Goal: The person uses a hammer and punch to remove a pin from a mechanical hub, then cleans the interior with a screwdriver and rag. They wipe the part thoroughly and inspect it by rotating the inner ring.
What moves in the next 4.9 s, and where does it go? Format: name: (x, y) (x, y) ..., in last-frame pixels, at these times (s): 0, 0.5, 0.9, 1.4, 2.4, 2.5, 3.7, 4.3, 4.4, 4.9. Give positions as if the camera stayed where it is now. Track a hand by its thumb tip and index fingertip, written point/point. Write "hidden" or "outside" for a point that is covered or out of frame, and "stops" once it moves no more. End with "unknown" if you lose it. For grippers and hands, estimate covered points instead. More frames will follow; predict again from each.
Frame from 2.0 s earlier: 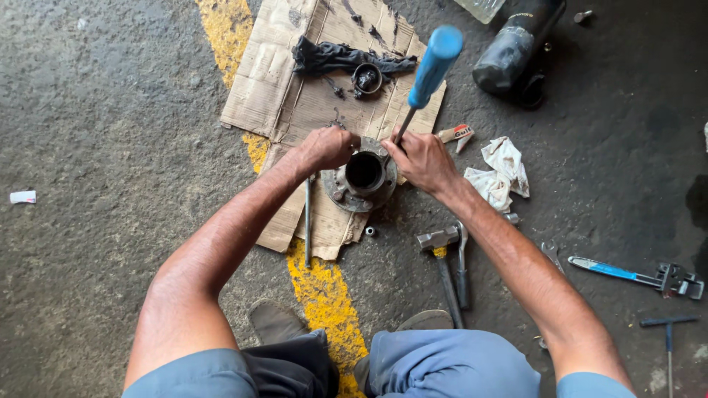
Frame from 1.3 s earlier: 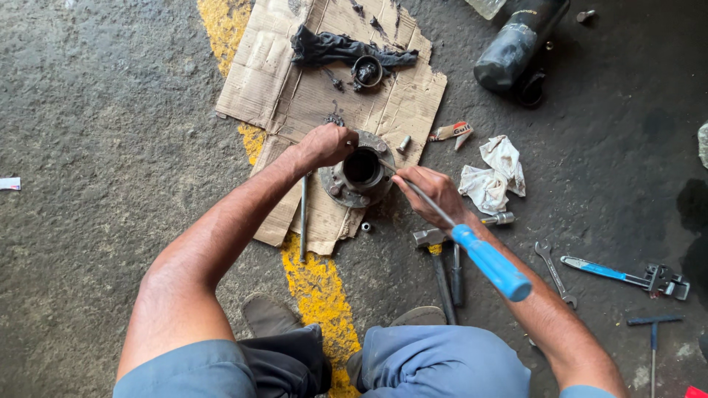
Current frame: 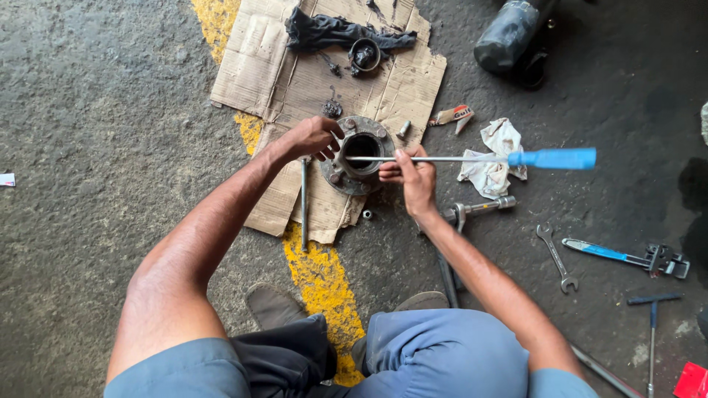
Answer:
long blue-handled screwdriver: (470, 159) (459, 187) (435, 223) (439, 217) (432, 203) (416, 205) (465, 220) (482, 199) (472, 192) (445, 194)
round flanged metal wheel hub: (358, 156) (358, 156) (358, 156) (358, 156) (358, 156) (358, 156) (359, 149) (358, 149) (357, 147) (358, 142)
left hand: (327, 138)/(343, 136) (326, 138)/(342, 137) (327, 140)/(343, 140) (330, 132)/(346, 133) (335, 118)/(342, 115) (330, 120)/(338, 119) (358, 129)/(345, 134) (357, 116)/(347, 122) (357, 113)/(346, 120) (359, 108)/(347, 111)
right hand: (401, 151)/(399, 157) (389, 155)/(385, 158) (393, 162)/(382, 153) (382, 163)/(368, 158) (370, 158)/(362, 161) (374, 152)/(369, 155) (406, 155)/(397, 150) (411, 140)/(399, 138) (405, 133)/(394, 131) (396, 122)/(389, 118)

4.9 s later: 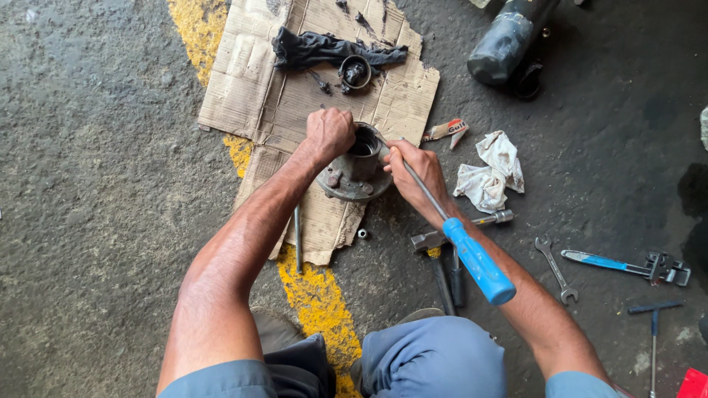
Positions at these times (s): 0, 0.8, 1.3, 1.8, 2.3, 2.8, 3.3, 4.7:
long blue-handled screwdriver: (446, 219) (441, 233) (435, 240) (436, 240) (397, 136) (391, 99) (460, 196) (347, 183)
round flanged metal wheel hub: (356, 161) (354, 167) (347, 174) stops
left hand: (355, 127)/(344, 130) (355, 132)/(342, 138) (339, 132)/(334, 145) (340, 140)/(330, 141) (332, 152)/(335, 150) (334, 167)/(338, 162) (332, 154)/(340, 156) (339, 172)/(339, 166)
right hand: (394, 148)/(387, 143) (388, 154)/(382, 147) (379, 177)/(371, 168) (365, 205)/(355, 200) (380, 169)/(385, 177) (372, 172)/(368, 183) (383, 170)/(370, 172) (362, 176)/(362, 172)

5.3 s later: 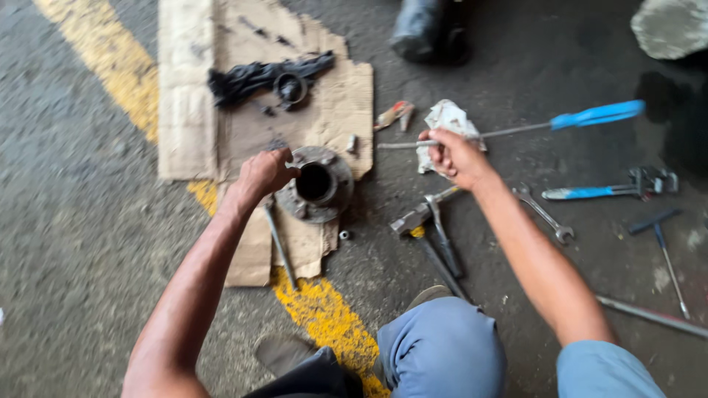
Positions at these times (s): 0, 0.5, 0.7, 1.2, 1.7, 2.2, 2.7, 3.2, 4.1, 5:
long blue-handled screwdriver: (514, 129) (387, 202) (373, 203) (344, 230) stops
stained white rag: (448, 130) (448, 130) (448, 130) (432, 130) (294, 120) (326, 156) (290, 166) (299, 173) (255, 150) (288, 172)
left hand: (301, 171)/(291, 158) (404, 207)/(386, 205) (380, 211)/(376, 217) (375, 157)/(380, 168) (287, 112)/(293, 123) (303, 149)/(303, 148) (291, 161)/(286, 167) (318, 164)/(316, 170) (283, 141)/(275, 150) (276, 158)/(267, 158)
right hand: (433, 135)/(424, 139) (360, 248)/(361, 231) (421, 200)/(415, 199) (445, 126)/(438, 115) (352, 126)/(341, 122) (332, 124)/(326, 122) (350, 119)/(342, 119) (342, 128)/(336, 128) (333, 137)/(326, 137) (339, 128)/(332, 128)

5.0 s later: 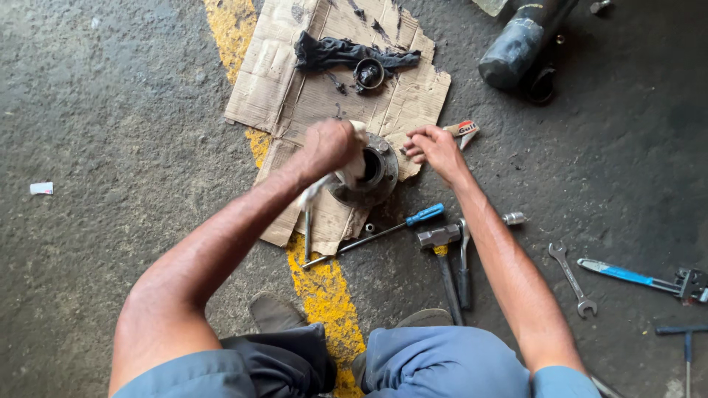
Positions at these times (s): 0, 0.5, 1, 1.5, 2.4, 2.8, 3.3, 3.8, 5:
stained white rag: (344, 163) (359, 151) (353, 148) (348, 136) (348, 138) (362, 139) (369, 169) (400, 156) (446, 151)
left hand: (343, 146)/(335, 144) (371, 184)/(370, 176) (366, 180)/(362, 177) (361, 170)/(360, 172) (374, 176)/(368, 172) (374, 176)/(371, 177) (374, 161)/(366, 161) (381, 123)/(387, 134) (439, 146)/(431, 130)
right hand: (416, 138)/(409, 135) (409, 135)/(400, 134) (410, 143)/(404, 141) (416, 150)/(407, 150) (409, 138)/(403, 134) (413, 140)/(404, 137) (421, 161)/(416, 156) (447, 165)/(437, 166) (476, 141)/(461, 130)

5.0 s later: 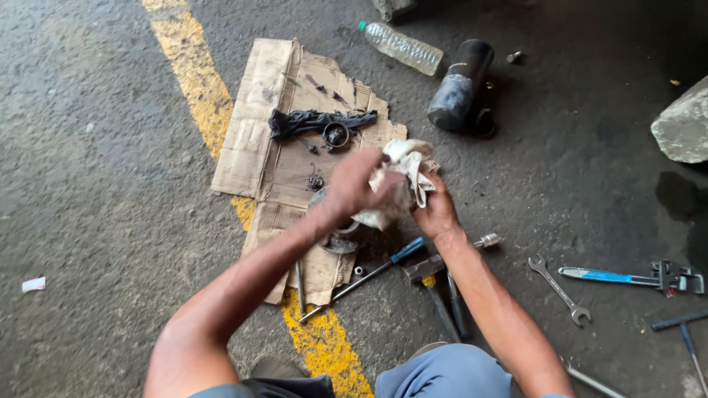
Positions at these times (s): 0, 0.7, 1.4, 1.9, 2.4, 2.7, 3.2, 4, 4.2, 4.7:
stained white rag: (399, 180) (418, 184) (427, 211) (351, 208) (354, 211) (351, 211) (357, 209) (348, 203) stops
left hand: (390, 176)/(382, 163) (366, 129)/(372, 131) (322, 157)/(316, 152) (321, 174)/(318, 169) (323, 175)/(320, 173) (321, 175)/(318, 176) (330, 182)/(326, 180) (331, 182)/(327, 183) (331, 181)/(326, 180) (313, 175)/(313, 174)
right hand: (424, 168)/(410, 162) (499, 167)/(486, 168) (414, 197)/(403, 204) (328, 197)/(325, 203) (343, 198)/(336, 199) (337, 212)/(333, 217) (345, 201)/(339, 201) (347, 210)/(344, 202) (340, 209)/(340, 197) (351, 222)/(350, 217)

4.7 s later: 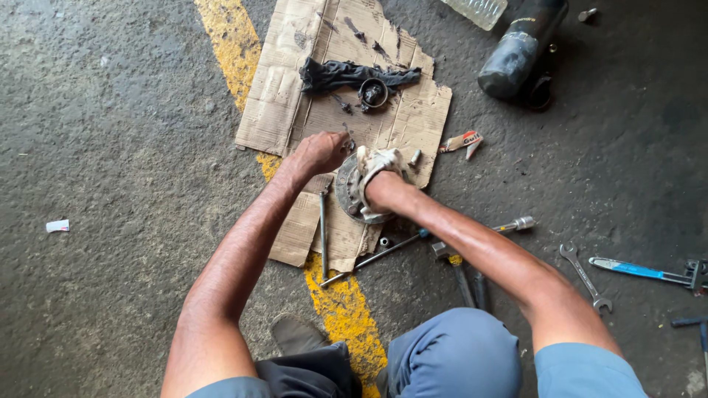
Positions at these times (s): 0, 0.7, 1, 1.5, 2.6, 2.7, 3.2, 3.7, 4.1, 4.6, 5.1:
stained white rag: (376, 175) (371, 181) (369, 176) (381, 181) (427, 215) (419, 215) (441, 223) (394, 207) (390, 207) (390, 210) (403, 208)
left hand: (342, 148)/(343, 145) (355, 148)/(354, 148) (352, 150)/(350, 150) (347, 150)/(346, 150) (340, 167)/(335, 167) (340, 165)/(332, 166) (368, 161)/(349, 166) (368, 162)/(354, 162) (374, 165)/(360, 168) (374, 164)/(358, 167) (372, 161)/(356, 164)
right hand: (380, 200)/(378, 193) (370, 207)/(371, 210) (371, 190)/(366, 179) (397, 183)/(390, 175) (422, 171)/(419, 182) (404, 218)/(404, 207) (417, 228)/(417, 217) (390, 224)/(386, 216) (382, 216)/(376, 210) (384, 216)/(378, 210) (384, 201)/(377, 176)

